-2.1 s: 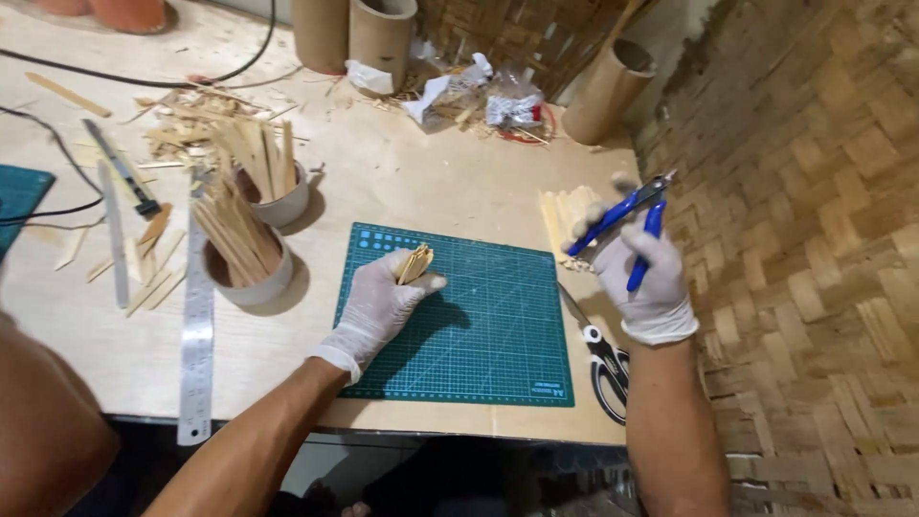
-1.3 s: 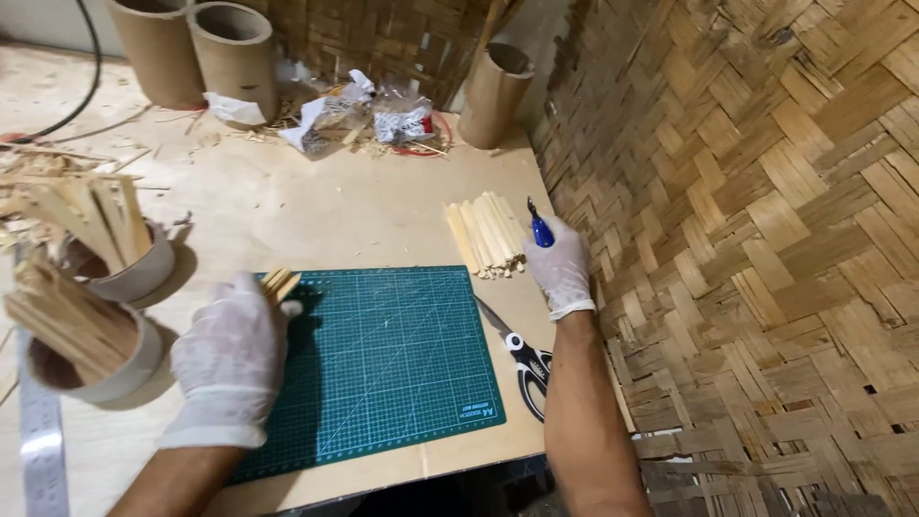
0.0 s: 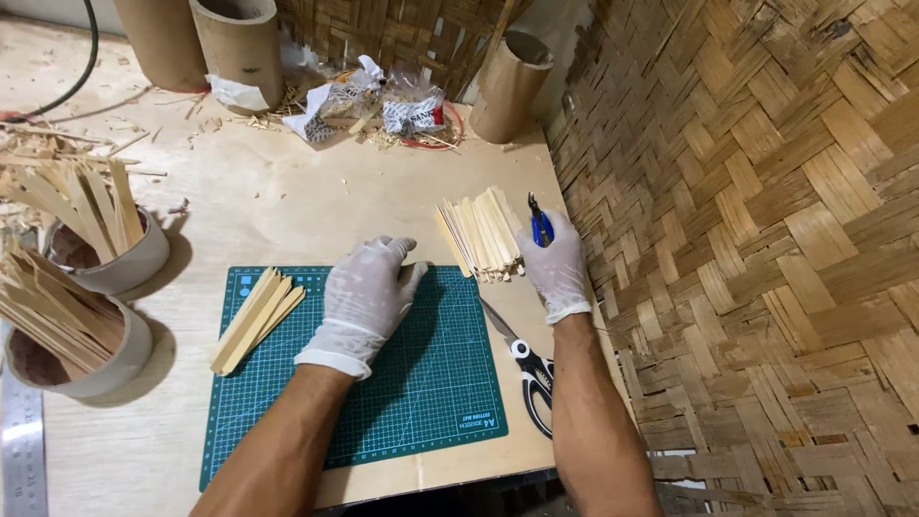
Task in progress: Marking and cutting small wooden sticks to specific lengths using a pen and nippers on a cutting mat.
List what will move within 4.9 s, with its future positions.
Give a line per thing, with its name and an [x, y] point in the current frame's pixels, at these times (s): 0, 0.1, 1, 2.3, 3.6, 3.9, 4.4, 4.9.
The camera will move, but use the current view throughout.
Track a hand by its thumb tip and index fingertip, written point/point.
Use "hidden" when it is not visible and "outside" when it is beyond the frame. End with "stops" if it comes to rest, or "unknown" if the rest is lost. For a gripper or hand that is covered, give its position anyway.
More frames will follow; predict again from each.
blue-handled nippers: [540, 224] [538, 222] [520, 228] [534, 226] [542, 222] [469, 249] [548, 237] [530, 215]
flat wooden stick: hidden hidden hidden hidden [495, 203] [410, 253] [406, 251] [414, 255]
left hand: [419, 269]/[411, 248] [414, 270]/[408, 247] [415, 270]/[414, 248] [419, 277]/[419, 256] [426, 273]/[423, 250] [431, 258]/[426, 234] [420, 250]/[414, 228] [422, 247]/[419, 236]
right hand: [519, 235]/[528, 219] [519, 236]/[527, 220] [508, 245]/[509, 228] [510, 241]/[524, 221] [525, 234]/[524, 219] [442, 266]/[446, 241] [547, 261]/[543, 239] [508, 229]/[516, 214]

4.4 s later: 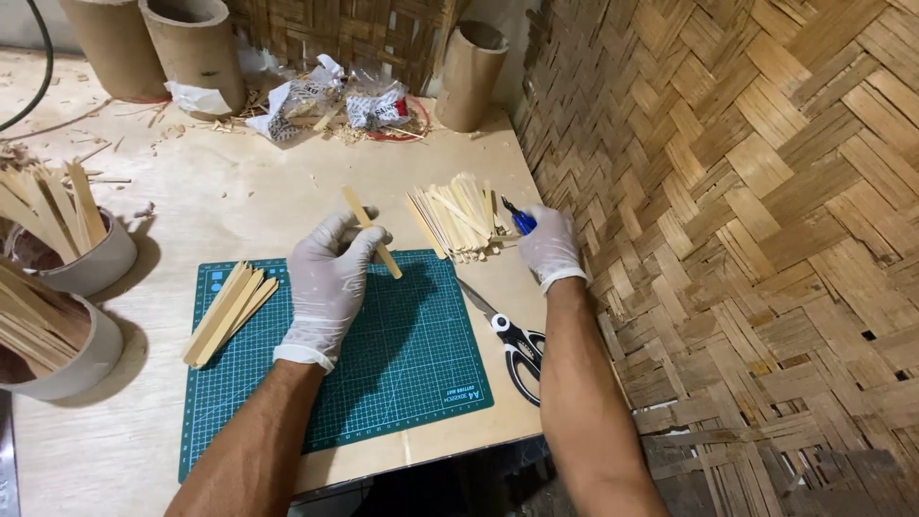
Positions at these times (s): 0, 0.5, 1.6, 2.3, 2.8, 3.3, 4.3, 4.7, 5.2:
blue-handled nippers: [520, 218] [496, 193] [409, 239] [405, 245] stops
flat wooden stick: [372, 233] [381, 240] [365, 252] [366, 267] stops
left hand: [386, 230]/[378, 209] [390, 231]/[386, 220] [373, 227]/[373, 212] [377, 237]/[377, 217] [385, 241]/[384, 217] [385, 246]/[386, 221] [380, 247]/[380, 239] [389, 242]/[388, 242] [383, 240]/[387, 250]
right hand: [521, 242]/[515, 221] [475, 209]/[482, 194] [387, 244]/[383, 229] [374, 251]/[381, 241] [375, 254]/[383, 238] [386, 256]/[393, 249] [383, 264]/[413, 276] [389, 258]/[417, 275] [394, 265]/[414, 282]

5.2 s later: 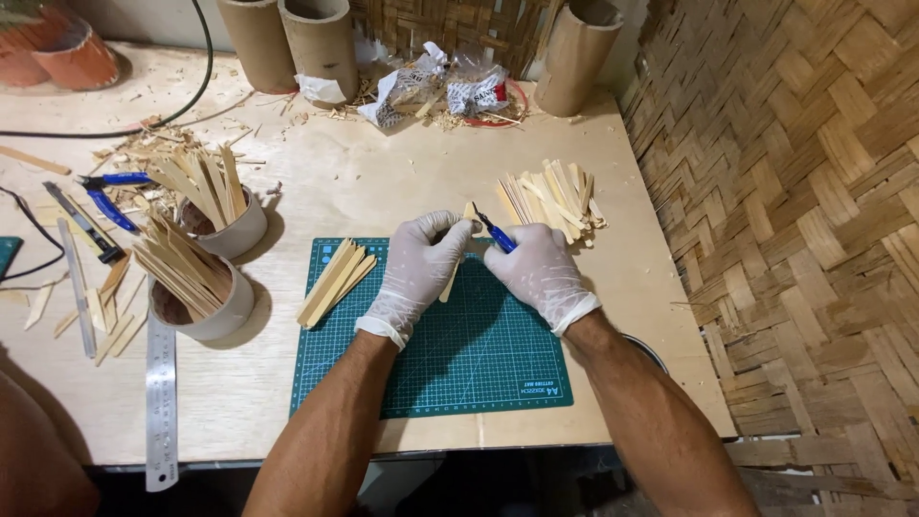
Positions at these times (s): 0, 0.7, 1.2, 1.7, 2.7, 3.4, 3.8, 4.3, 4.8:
blue-handled nippers: [495, 233] [504, 221] [500, 232] [497, 230] [500, 227] [616, 180] [586, 200] [589, 192] [542, 202]
flat wooden stick: [457, 253] [442, 218] [454, 246] [453, 250] [457, 248] [373, 221] [336, 288] stops
left hand: [471, 223]/[474, 233] [453, 204]/[459, 193] [480, 217]/[479, 206] [478, 222]/[478, 208] [484, 219]/[477, 220] [377, 226]/[370, 225] [429, 230]/[415, 226] [477, 240]/[476, 234] [491, 219]/[486, 193]
right hand: [479, 249]/[498, 267] [485, 230]/[496, 248] [472, 233]/[479, 245] [473, 236]/[484, 242] [480, 231]/[499, 259] [591, 188]/[595, 201] [566, 225]/[573, 211] [569, 218]/[572, 208] [504, 230]/[517, 218]

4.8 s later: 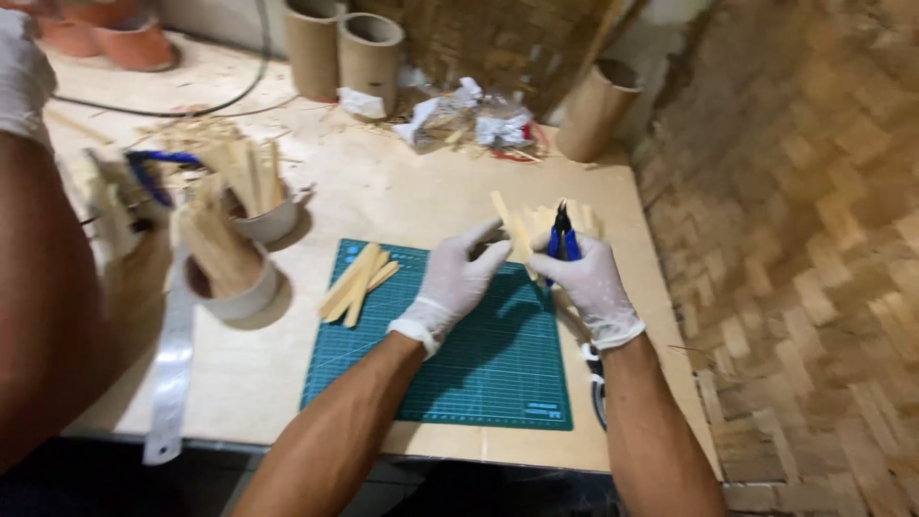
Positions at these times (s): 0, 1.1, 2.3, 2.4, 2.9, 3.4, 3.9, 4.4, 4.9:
blue-handled nippers: [561, 236] [521, 251] [519, 261] [520, 262] [524, 251] [509, 257] stops
flat wooden stick: [513, 234] [464, 229] [468, 231] [469, 232] [466, 255] [478, 264] [477, 271] stops
left hand: [512, 245]/[509, 221] [467, 217]/[472, 226] [472, 220]/[481, 212] [471, 218]/[483, 212] [480, 227]/[483, 222] [491, 238]/[496, 228] [495, 243]/[496, 232] stops
right hand: [522, 258]/[535, 248] [483, 252]/[483, 261] [533, 224]/[488, 240] [538, 226]/[489, 252] [494, 261]/[496, 268] [487, 257]/[492, 270] [496, 252]/[495, 254] [496, 253]/[498, 252] [494, 259]/[503, 271]

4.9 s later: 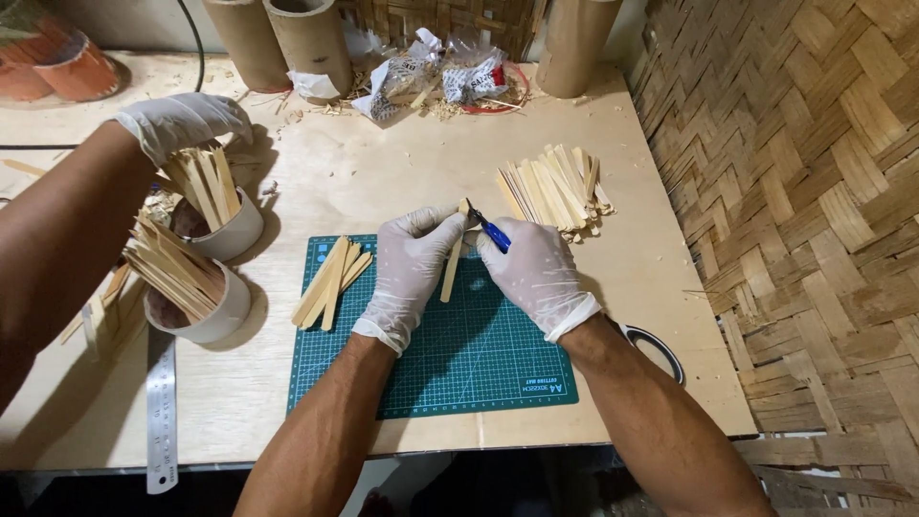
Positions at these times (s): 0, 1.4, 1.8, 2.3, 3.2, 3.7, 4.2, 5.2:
blue-handled nippers: [490, 231] [495, 217] [490, 228] [493, 227] [496, 228] [487, 229] [520, 205] [582, 193]
flat wooden stick: [454, 251] [453, 228] [453, 246] [458, 232] [456, 252] [453, 254] [378, 205] [340, 282]
left hand: [471, 217]/[467, 204] [460, 206]/[465, 205] [469, 208]/[470, 202] [467, 214]/[470, 204] [470, 217]/[468, 205] [467, 215]/[462, 203] [390, 212]/[385, 199] [491, 248]/[486, 243]
right hand: [471, 231]/[487, 241] [476, 215]/[491, 235] [465, 219]/[476, 234] [470, 221]/[481, 234] [479, 236]/[494, 252] [478, 225]/[493, 251] [502, 199]/[512, 218] [568, 216]/[566, 205]

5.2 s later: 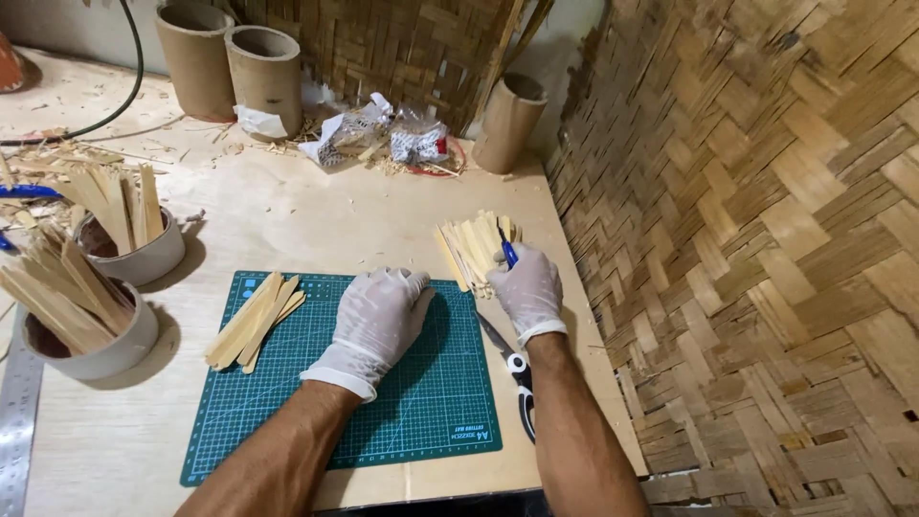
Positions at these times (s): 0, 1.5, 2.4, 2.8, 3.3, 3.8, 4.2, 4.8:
blue-handled nippers: [508, 251] [436, 267] [442, 275] [438, 273] stops
flat wooden stick: hidden [396, 269] [404, 288] stops
left hand: [426, 294]/[422, 289] [398, 244]/[397, 230] [416, 262]/[414, 248] stops
right hand: [496, 271]/[494, 261] [407, 277]/[411, 278] [416, 271]/[421, 264] [416, 272]/[420, 263] [419, 280]/[419, 269] [418, 279]/[419, 266] [420, 282]/[423, 278] [422, 279]/[432, 288]

